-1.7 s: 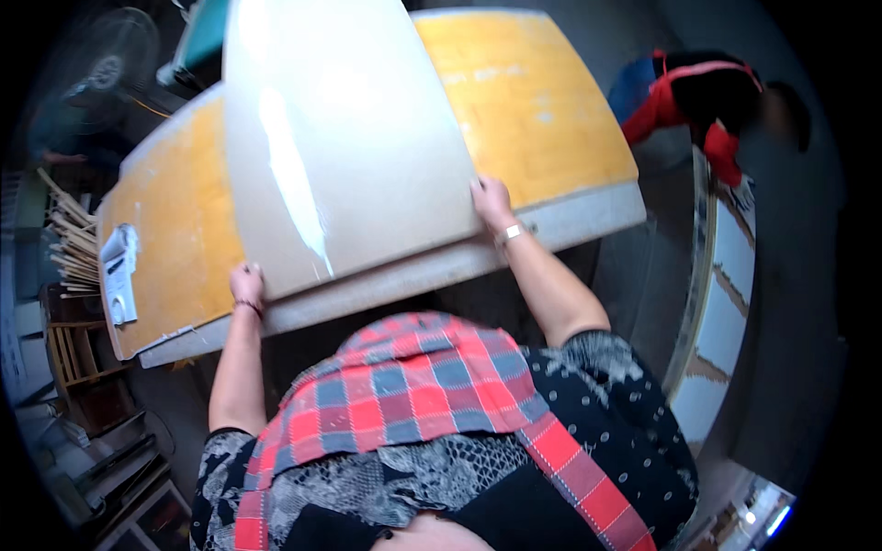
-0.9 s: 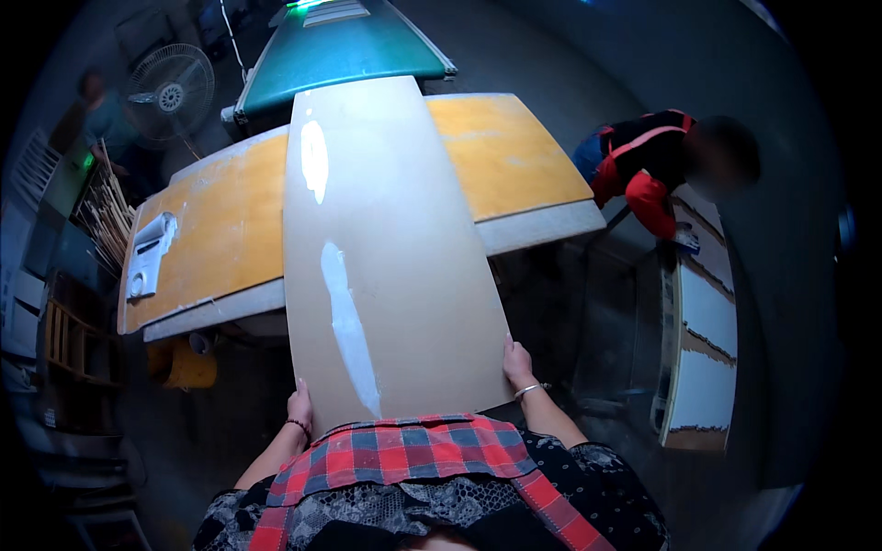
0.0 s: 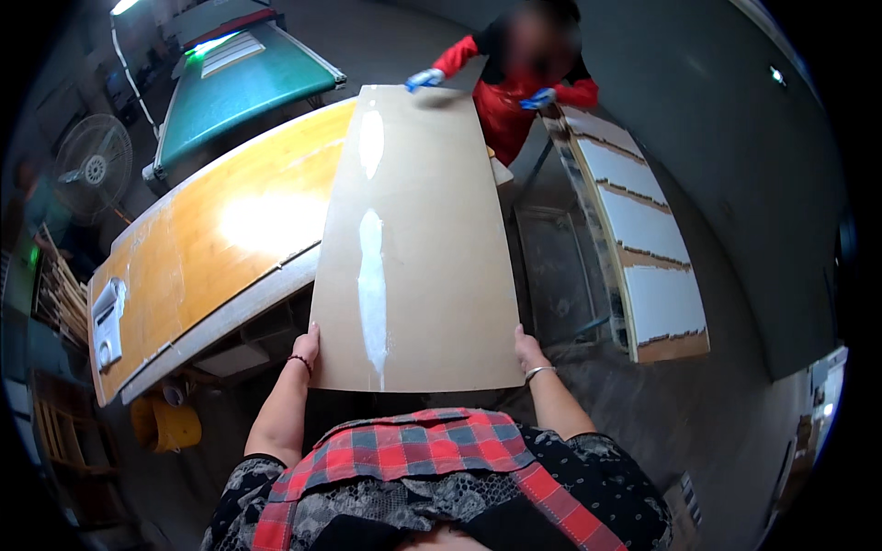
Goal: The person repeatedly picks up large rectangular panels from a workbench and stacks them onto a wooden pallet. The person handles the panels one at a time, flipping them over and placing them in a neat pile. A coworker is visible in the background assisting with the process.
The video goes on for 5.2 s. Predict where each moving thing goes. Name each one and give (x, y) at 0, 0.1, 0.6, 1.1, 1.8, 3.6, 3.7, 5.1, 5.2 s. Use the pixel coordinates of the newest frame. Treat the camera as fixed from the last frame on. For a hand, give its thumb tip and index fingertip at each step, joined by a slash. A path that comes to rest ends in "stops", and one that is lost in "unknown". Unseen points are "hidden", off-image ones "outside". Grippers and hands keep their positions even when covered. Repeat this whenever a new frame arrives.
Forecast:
tan panel with two white patches: (416, 234) (417, 231) (416, 212) (407, 215) hidden hidden hidden (653, 234) (653, 234)
tan panel with whitish half: hidden hidden hidden hidden (482, 210) (661, 253) (661, 259) (483, 258) (452, 248)
left hand: (315, 324)/(322, 340) (314, 317)/(321, 332) (301, 293)/(315, 305) (290, 278)/(302, 287) (572, 251)/(556, 243) (611, 304)/(590, 312) (612, 306)/(590, 312) (387, 325)/(389, 333) (356, 320)/(358, 329)
right hand: (519, 324)/(510, 339) (516, 331)/(504, 346) (507, 326)/(502, 341) (487, 319)/(481, 335) (370, 296)/(353, 295) (693, 347)/(687, 348) (693, 351)/(688, 355) (585, 338)/(585, 352) (555, 332)/(551, 346)

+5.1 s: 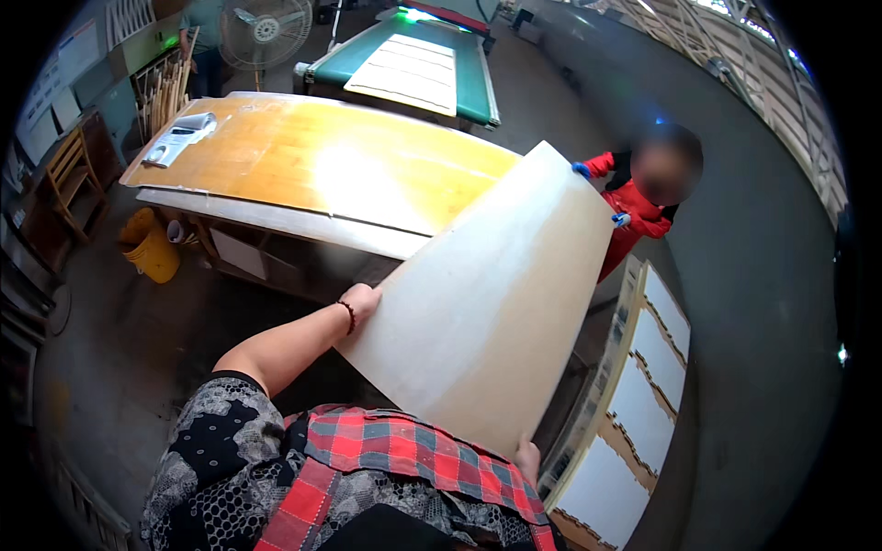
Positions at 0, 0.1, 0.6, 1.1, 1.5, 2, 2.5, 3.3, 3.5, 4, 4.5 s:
tan panel with whitish half: (489, 303) (470, 281) (454, 223) (443, 188) (440, 166) (416, 108) (389, 119) (383, 158) (375, 160) (371, 197) (414, 238)
left hand: (380, 295)/(377, 305) (361, 275)/(356, 286) (367, 222)/(354, 231) (374, 183)/(362, 190) (357, 151)/(354, 159) (330, 133)/(326, 143) (307, 150)/(299, 154) (283, 198)/(278, 198) (277, 212)/(271, 210) (266, 247)/(272, 263) (291, 293)/(289, 308)
right hand: (527, 434)/(518, 447) (505, 413)/(494, 423) (522, 350)/(508, 359) (630, 178)/(624, 193) (541, 251)/(529, 261) (489, 202)/(478, 210) (460, 189)/(464, 199) (434, 225)/(447, 226) (429, 238)/(443, 240) (435, 282)/(434, 301) (466, 359)/(463, 378)

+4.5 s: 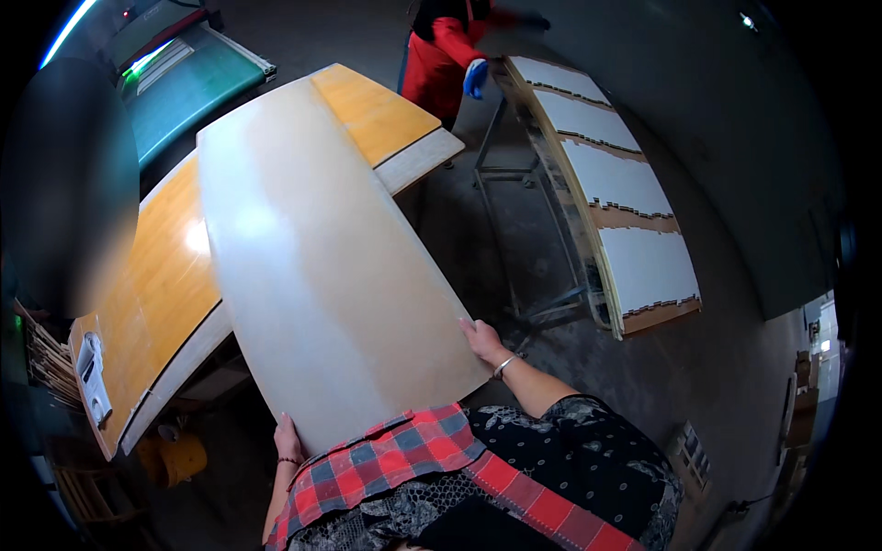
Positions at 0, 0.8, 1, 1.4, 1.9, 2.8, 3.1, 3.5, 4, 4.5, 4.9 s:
tan panel with whitish half: (317, 262) (374, 218) (374, 221) (311, 198) hidden hidden hidden hidden hidden hidden hidden
plain tan panel: hidden hidden hidden hidden (425, 252) (459, 220) (523, 217) (674, 255) (656, 250) (693, 231) (720, 262)
left hand: (284, 412)/(294, 417) (272, 328)/(291, 334) (260, 323)/(273, 331) (179, 266)/(187, 270) (520, 256)/(492, 248) (323, 287)/(307, 298) (357, 276)/(350, 296) (547, 282)/(538, 295) (589, 297)/(583, 304) (622, 308)/(608, 301) (573, 310)/(577, 315)
right hand: (461, 321)/(471, 332) (489, 329)/(488, 342) (481, 325)/(476, 339) (402, 309)/(394, 325) (333, 309)/(310, 307) (497, 340)/(490, 342) (566, 323)/(559, 318) (682, 313)/(675, 308) (698, 293)/(694, 299) (701, 283)/(693, 287) (726, 286)/(720, 292)

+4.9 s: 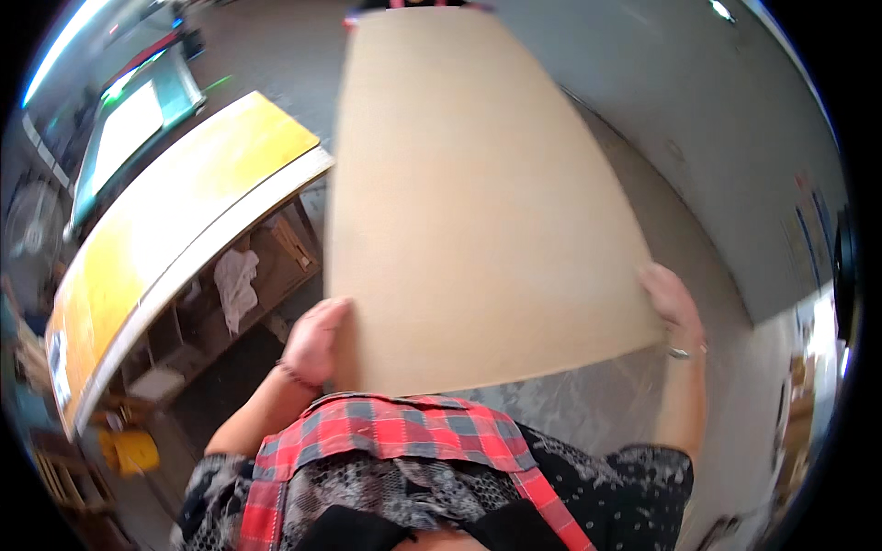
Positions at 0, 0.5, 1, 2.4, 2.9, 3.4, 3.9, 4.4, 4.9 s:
plain tan panel: (475, 207) (237, 241) (197, 233) (122, 187) (129, 194) (137, 214) (138, 263) (163, 294) (213, 270)
left hand: (340, 306)/(349, 313) (156, 332)/(164, 334) (137, 308)/(141, 314) (96, 275)/(99, 282) (109, 287)/(108, 291) (121, 321)/(121, 328) (122, 368)/(132, 379) (154, 425)/(166, 435) (164, 384)/(174, 394)
right hand: (639, 274)/(633, 284) (340, 322)/(351, 332) (307, 279)/(306, 289) (204, 167)/(205, 177) (195, 192)/(203, 187) (202, 220)/(208, 223) (218, 280)/(234, 290) (257, 334)/(274, 351) (310, 347)/(324, 363)

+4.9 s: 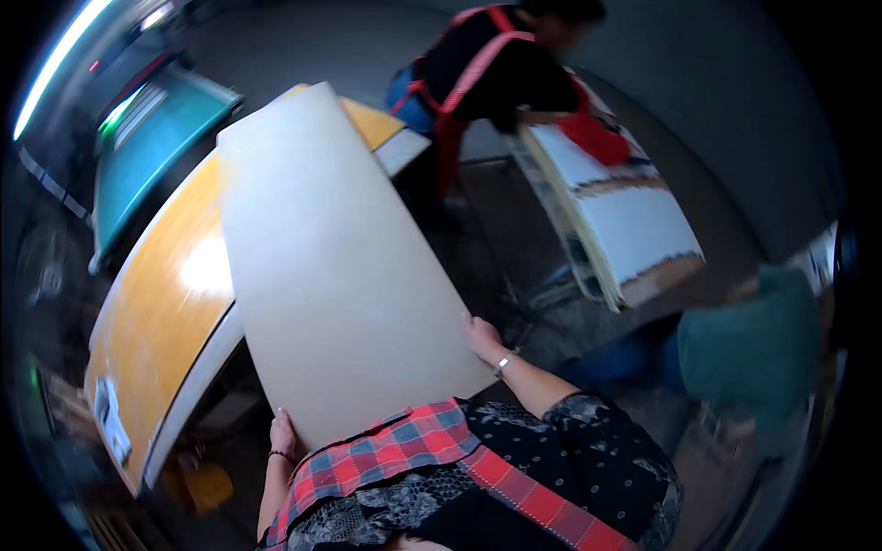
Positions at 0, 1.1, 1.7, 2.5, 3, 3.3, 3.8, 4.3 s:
plain tan panel: (331, 262) (345, 233) (354, 226) (349, 230) (352, 217) (344, 200) (336, 244) (271, 234)
left hand: (283, 406)/(292, 415) (278, 368)/(287, 373) (289, 360)/(306, 362) (290, 358)/(308, 360) (275, 328)/(289, 334) (251, 299)/(260, 306) (243, 353)/(253, 354) (158, 341)/(159, 315)
right hand: (465, 315)/(471, 329) (464, 302)/(461, 312) (482, 302)/(477, 314) (487, 299)/(480, 313) (483, 283)/(485, 296) (451, 274)/(455, 287) (448, 310)/(449, 324) (397, 324)/(386, 338)

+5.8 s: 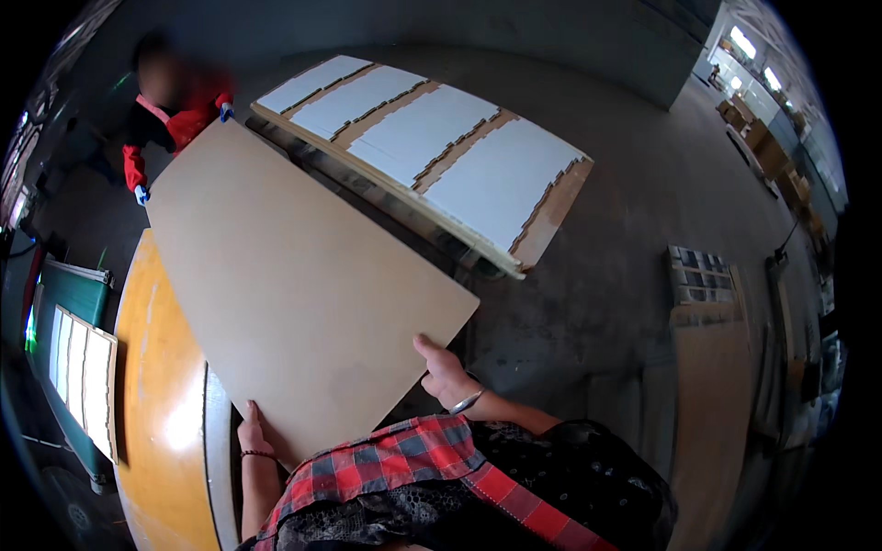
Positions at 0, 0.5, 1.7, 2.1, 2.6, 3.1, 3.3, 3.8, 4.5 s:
plain tan panel: (296, 289) (445, 157) (367, 164) (215, 357) (137, 402) (143, 413) (148, 419) (179, 439) (232, 360)
left hand: (251, 401)/(265, 405) (416, 245)/(419, 268) (364, 299)/(384, 299) (225, 466)/(238, 464) (185, 498)/(198, 498) (227, 516)/(226, 523) (243, 526)/(243, 531) (268, 540)/(285, 536) (282, 493)/(300, 493)
right hand: (418, 338)/(407, 334) (560, 172)/(552, 172) (539, 105)/(541, 117) (381, 276)/(391, 286) (215, 314)/(225, 323) (225, 357)/(223, 347) (232, 364)/(226, 354) (259, 376)/(279, 373) (365, 330)/(383, 331)

